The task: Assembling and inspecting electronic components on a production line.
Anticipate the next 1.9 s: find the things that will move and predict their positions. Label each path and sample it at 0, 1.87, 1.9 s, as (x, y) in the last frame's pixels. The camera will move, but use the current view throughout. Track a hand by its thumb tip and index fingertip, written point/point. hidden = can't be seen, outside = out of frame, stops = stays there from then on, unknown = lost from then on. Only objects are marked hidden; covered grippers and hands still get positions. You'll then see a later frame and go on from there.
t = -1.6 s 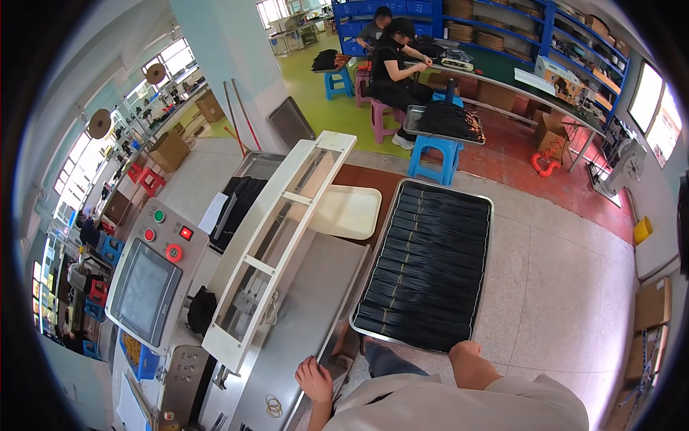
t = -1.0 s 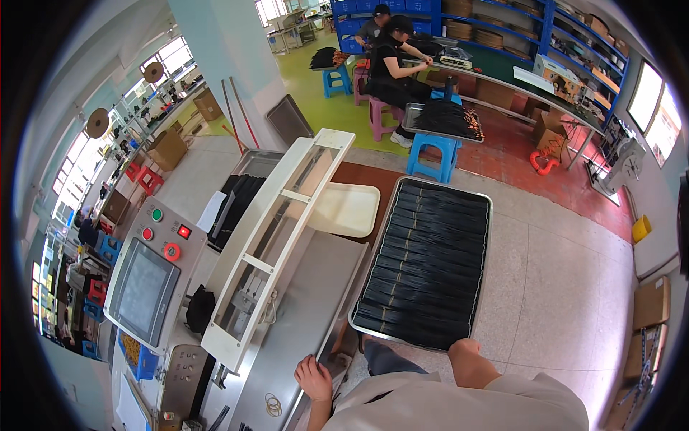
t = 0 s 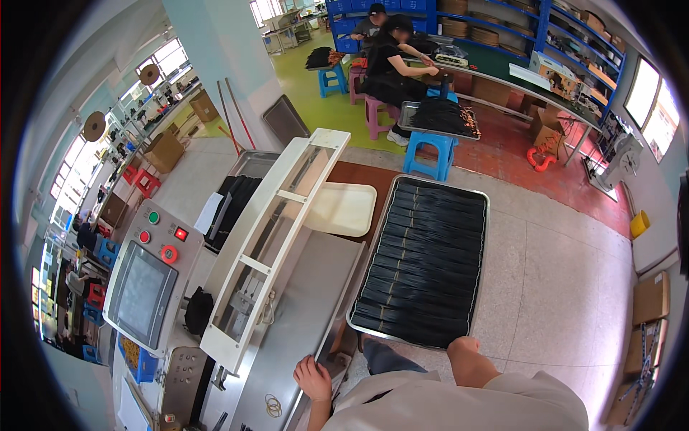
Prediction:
right hand: (456, 358)/(457, 355) (473, 348)/(465, 348) (473, 348)/(465, 348)

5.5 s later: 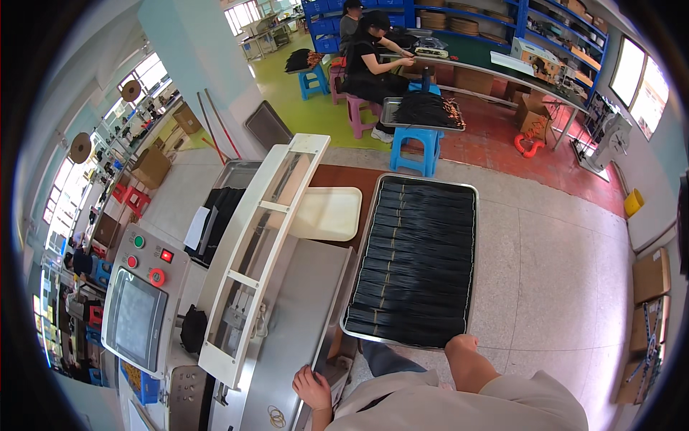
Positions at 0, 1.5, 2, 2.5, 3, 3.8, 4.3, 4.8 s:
right hand: (473, 344)/(467, 345) (468, 341)/(467, 343) (459, 349)/(461, 348) stops

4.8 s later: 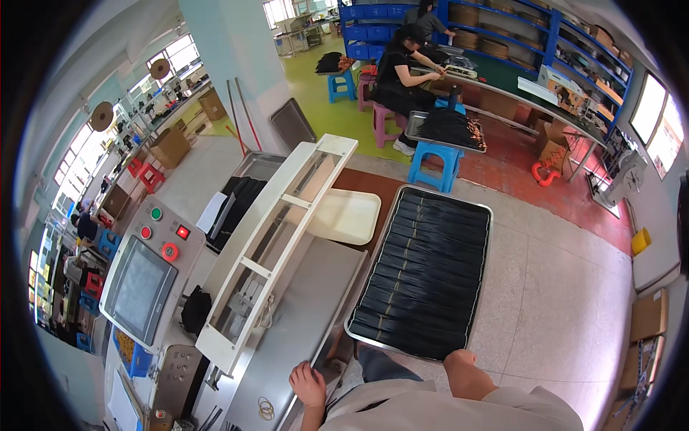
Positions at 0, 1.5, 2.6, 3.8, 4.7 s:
right hand: (452, 368)/(454, 366) (461, 359)/(464, 364) (454, 365)/(459, 369) (455, 367)/(461, 364) (442, 334)/(441, 328)

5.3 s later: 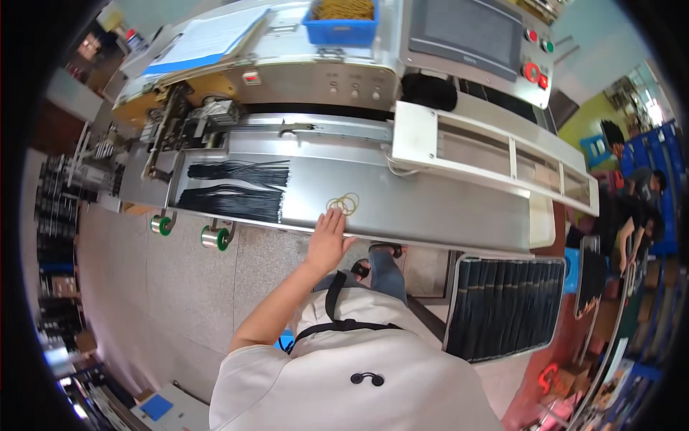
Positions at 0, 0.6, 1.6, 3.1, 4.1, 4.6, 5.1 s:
left hand: (355, 237)/(343, 214) (339, 221)/(337, 213) (321, 188)/(321, 189) (333, 186)/(335, 180) (334, 185)/(335, 183) (347, 190)/(348, 177) (347, 184)/(349, 170)
right hand: (445, 358)/(449, 355) (435, 359)/(436, 359) (418, 353)/(420, 352) (414, 357)/(415, 354) stops

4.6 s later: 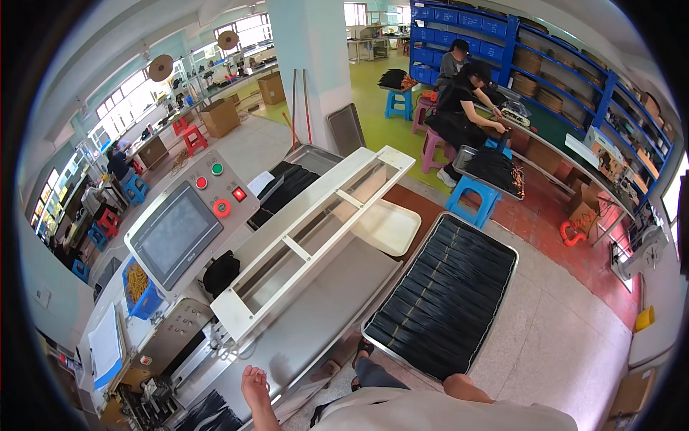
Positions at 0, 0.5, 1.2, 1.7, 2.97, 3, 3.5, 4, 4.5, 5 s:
left hand: (253, 375)/(247, 367) (247, 374)/(241, 363) (258, 367)/(252, 358) (286, 368)/(288, 368) (351, 352)/(342, 328) (353, 349)/(345, 326) (320, 375)/(314, 357) (328, 366)/(320, 347) (355, 339)/(353, 321) (342, 355)/(338, 335)

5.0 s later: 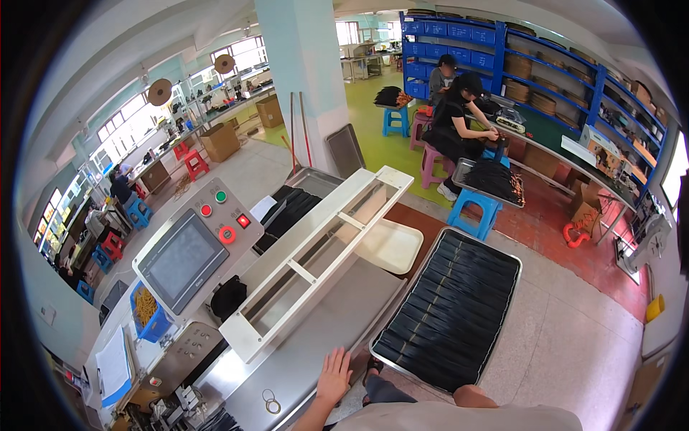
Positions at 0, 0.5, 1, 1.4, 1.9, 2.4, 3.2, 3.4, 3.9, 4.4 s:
left hand: (352, 373)/(348, 353) (331, 390)/(322, 372) (358, 367)/(352, 346) (344, 382)/(338, 362) (362, 364)/(355, 344) (324, 390)/(325, 375) (346, 371)/(348, 352) (338, 378)/(341, 359) (335, 379)/(334, 362) (347, 364)/(348, 346)

